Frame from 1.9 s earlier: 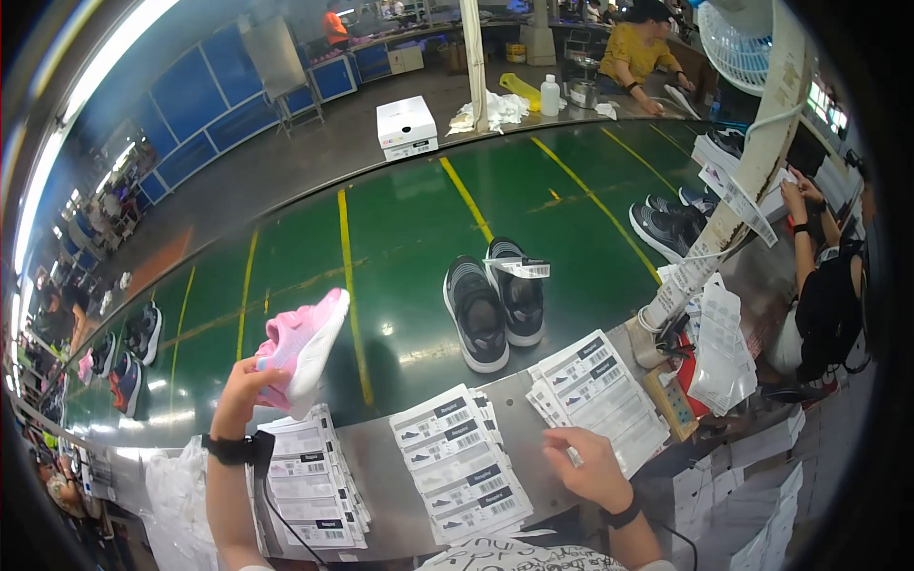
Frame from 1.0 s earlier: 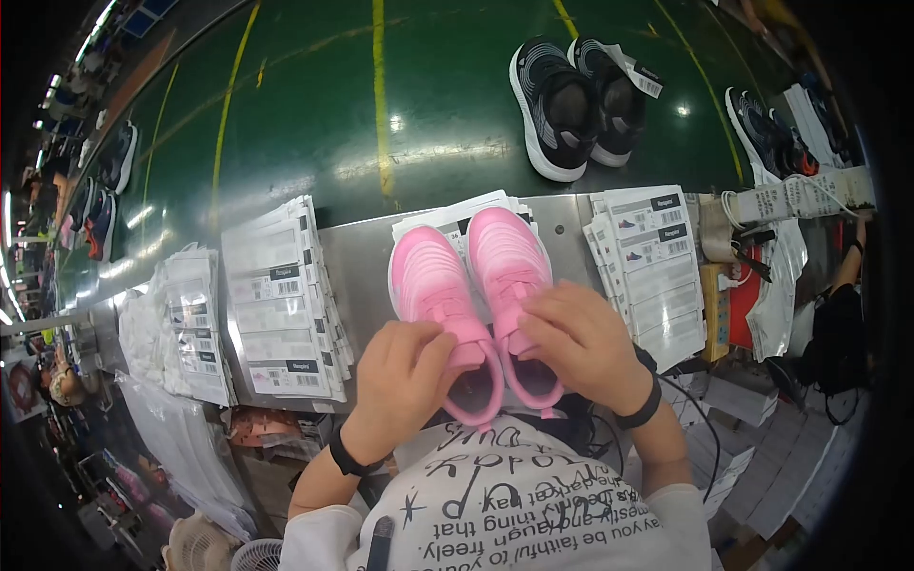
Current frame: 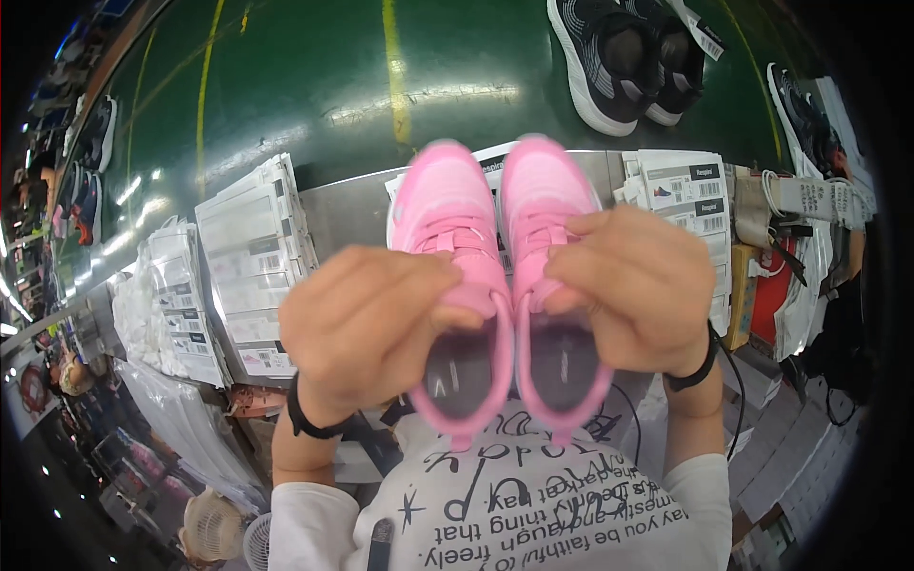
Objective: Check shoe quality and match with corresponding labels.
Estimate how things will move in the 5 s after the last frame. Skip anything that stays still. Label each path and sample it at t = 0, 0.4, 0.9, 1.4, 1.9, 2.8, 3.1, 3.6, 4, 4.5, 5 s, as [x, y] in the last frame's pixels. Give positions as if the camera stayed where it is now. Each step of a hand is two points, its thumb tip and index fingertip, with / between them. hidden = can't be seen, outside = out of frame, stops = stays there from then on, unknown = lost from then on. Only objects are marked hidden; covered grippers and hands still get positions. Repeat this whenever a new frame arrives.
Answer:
pink sneaker (left shoe): [454, 285] [445, 243] [388, 235] [417, 64] [486, 56] stops
pink sneaker (right shoe): [554, 281] [547, 238] [631, 247] [578, 41] [572, 38] stops
bunch of label sheets: [254, 278] [254, 278] [254, 278] [254, 278] [270, 287] [248, 310] [232, 348] [267, 305] hidden hidden hidden
white label backing sheet: hidden hidden hidden hidden hidden [218, 209] [229, 289] [342, 193] [242, 295] [267, 289] [260, 302]
barcode label sticker: hidden hidden hidden hidden hidden hidden hidden [344, 289] [256, 329] [280, 307] [270, 323]
left hand: [456, 290]/[448, 269] [424, 287]/[408, 214] [372, 287]/[340, 221] [331, 105]/[321, 61] [249, 283]/[216, 274] [227, 321]/[217, 302] [209, 361]/[199, 329] [223, 297]/[191, 288] [224, 336]/[230, 329] [240, 324]/[235, 323] [234, 339]/[231, 342]
right hand: [557, 274]/[554, 258] [570, 301]/[595, 220] [653, 298]/[655, 249] [604, 79]/[595, 45] [491, 149]/[495, 98] [298, 330]/[304, 273] [284, 339]/[279, 311] [406, 225]/[384, 200] [293, 286]/[285, 265] [271, 267]/[284, 251] [266, 268]/[286, 254]

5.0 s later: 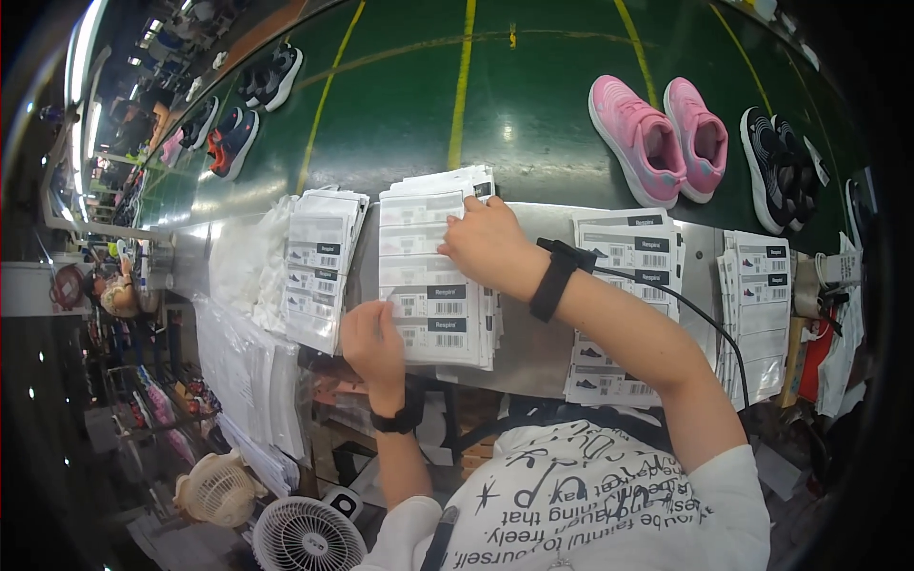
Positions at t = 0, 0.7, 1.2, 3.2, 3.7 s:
white label backing sheet: [427, 277] [440, 246] stops
barcode label sticker: [427, 300] [564, 262] [719, 134] [756, 139] [756, 139]
left hand: [384, 303]/[378, 305] [483, 267]/[481, 265] [602, 160]/[586, 131] [621, 176]/[625, 178] [621, 171]/[624, 173]
right hand: [446, 250]/[464, 245] [604, 257]/[607, 251] [746, 144]/[753, 149] unknown

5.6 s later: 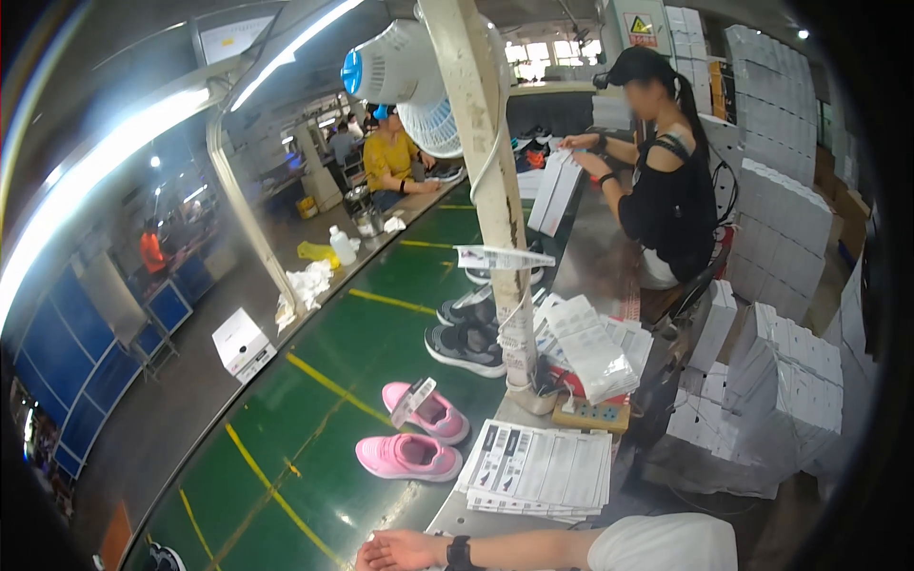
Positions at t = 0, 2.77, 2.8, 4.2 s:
right hand: [373, 533]/[364, 549] [513, 397]/[470, 409] [499, 429]/[455, 443] [419, 544]/[411, 559]

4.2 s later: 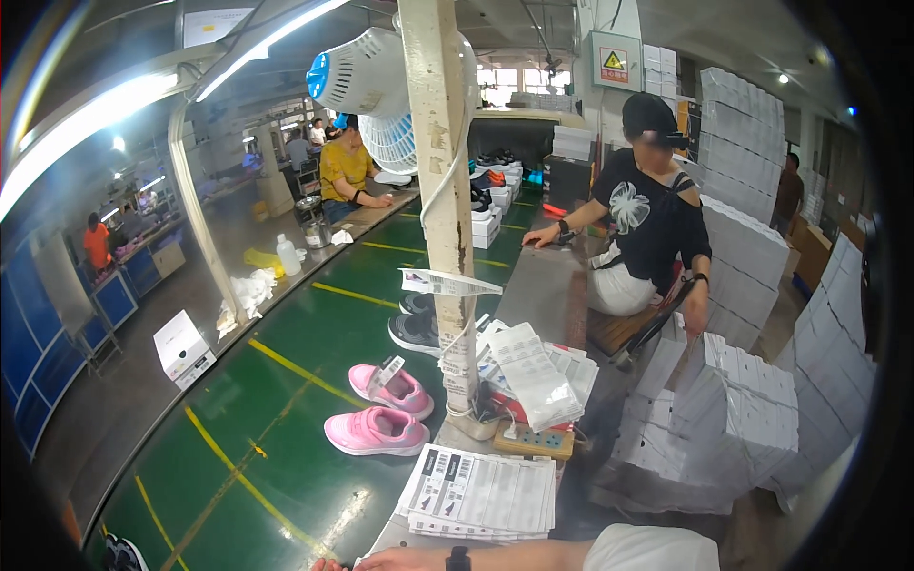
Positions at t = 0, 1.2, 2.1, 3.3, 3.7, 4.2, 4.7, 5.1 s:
right hand: [363, 561]/outside [366, 560]/outside [372, 555]/outside [341, 556]/[334, 568] [354, 557]/outside [365, 561]/outside [366, 559]/outside outside

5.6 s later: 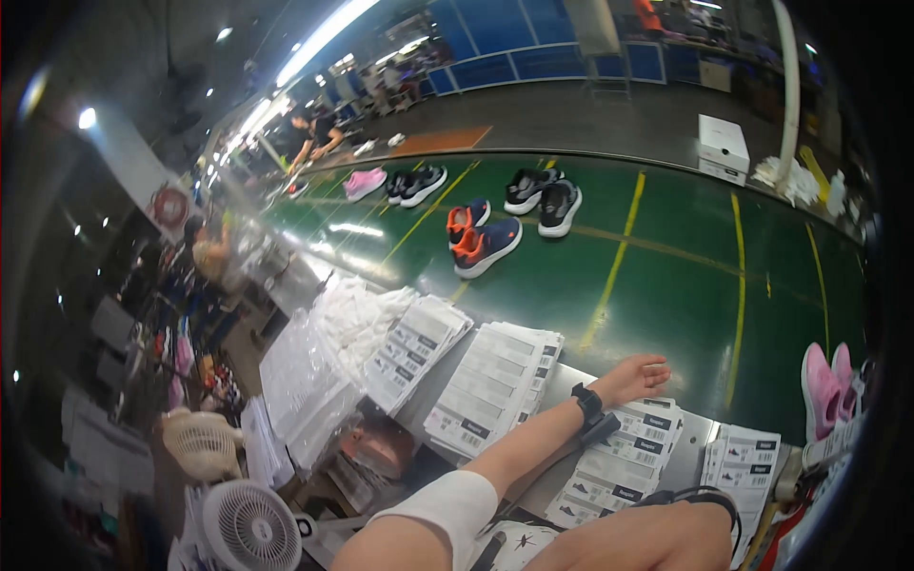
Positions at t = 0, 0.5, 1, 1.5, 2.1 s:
right hand: outside [627, 300]/[613, 291] [574, 274]/[570, 278] [581, 252]/[579, 254] [599, 258]/[598, 260]

